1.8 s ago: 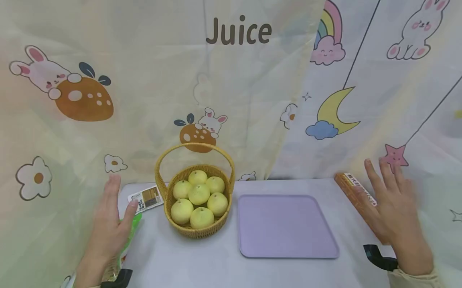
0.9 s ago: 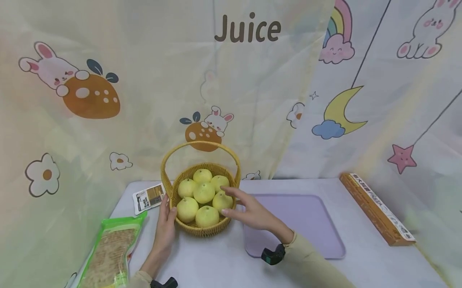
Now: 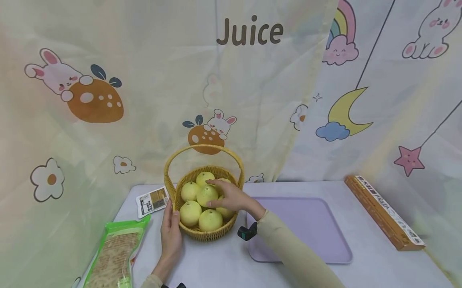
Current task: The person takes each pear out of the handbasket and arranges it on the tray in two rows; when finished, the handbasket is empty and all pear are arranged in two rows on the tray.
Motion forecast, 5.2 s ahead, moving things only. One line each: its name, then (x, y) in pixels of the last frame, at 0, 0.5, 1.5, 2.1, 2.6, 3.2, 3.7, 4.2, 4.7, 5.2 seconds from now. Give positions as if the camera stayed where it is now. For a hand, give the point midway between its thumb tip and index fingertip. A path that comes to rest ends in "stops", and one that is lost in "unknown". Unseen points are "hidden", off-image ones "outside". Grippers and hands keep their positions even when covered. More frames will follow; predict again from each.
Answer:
yellow-green pear: (207, 196) (208, 195) (206, 192) (208, 192) (214, 198) (226, 200) (248, 194) (264, 192) (263, 197) (260, 201)
right hand: (207, 193) (205, 195) (202, 194) (202, 190) (209, 197) (223, 200) (246, 194) (262, 191) (261, 195) (258, 198)

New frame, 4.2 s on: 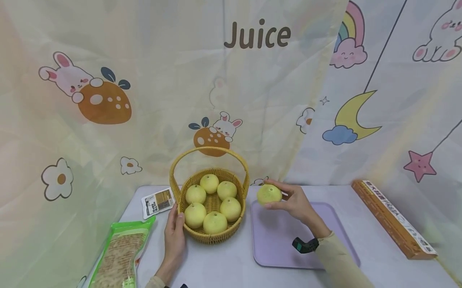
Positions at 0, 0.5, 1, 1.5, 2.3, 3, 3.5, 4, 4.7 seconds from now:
yellow-green pear: (269, 195) (268, 200) (266, 204) (265, 204) (263, 202) stops
right hand: (268, 194) (266, 198) (263, 201) (263, 202) (261, 200) (260, 200) (260, 199) (263, 186) (241, 196)

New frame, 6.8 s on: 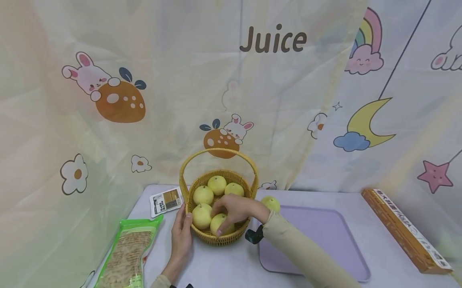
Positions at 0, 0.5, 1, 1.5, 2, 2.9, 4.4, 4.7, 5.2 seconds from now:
yellow-green pear: (222, 225) (221, 225) (221, 225) (221, 225) (219, 222) (220, 218) (280, 209) (289, 204) (296, 202)
right hand: (215, 227) (217, 228) (217, 229) (215, 229) (210, 222) (214, 220) (276, 205) (286, 200) (294, 197)

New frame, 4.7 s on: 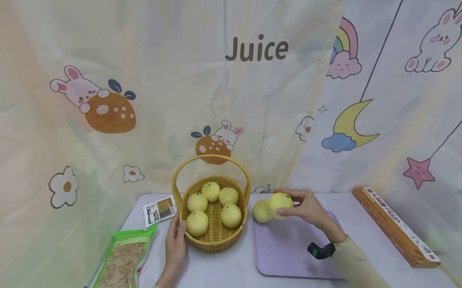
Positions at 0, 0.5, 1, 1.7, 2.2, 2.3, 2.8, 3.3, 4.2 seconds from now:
right hand: (278, 202) (286, 199) (285, 203) (285, 206) (282, 208) (282, 208) (282, 207) (284, 201) (244, 206)

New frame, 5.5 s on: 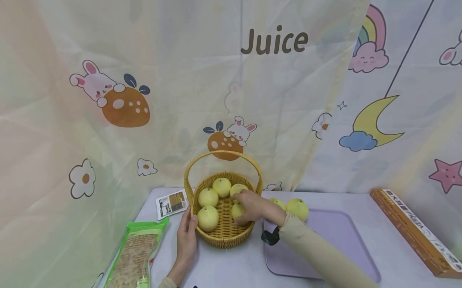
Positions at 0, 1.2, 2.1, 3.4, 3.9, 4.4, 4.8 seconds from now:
yellow-green pear: (240, 212) (235, 216) (242, 210) (284, 200) (304, 192) (318, 191) (321, 198)
right hand: (233, 213) (229, 221) (236, 210) (281, 200) (301, 190) (316, 187) (319, 195)

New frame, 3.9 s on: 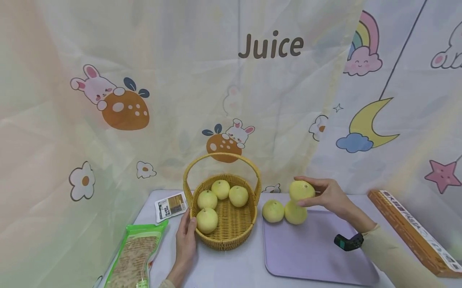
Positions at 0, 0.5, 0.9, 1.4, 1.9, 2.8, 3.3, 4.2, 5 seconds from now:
yellow-green pear: (302, 193) (316, 192) (319, 199) (321, 208) (320, 212) stops
right hand: (299, 191) (314, 188) (317, 196) (319, 204) (319, 208) (316, 210) (317, 209) (316, 209) (314, 191)

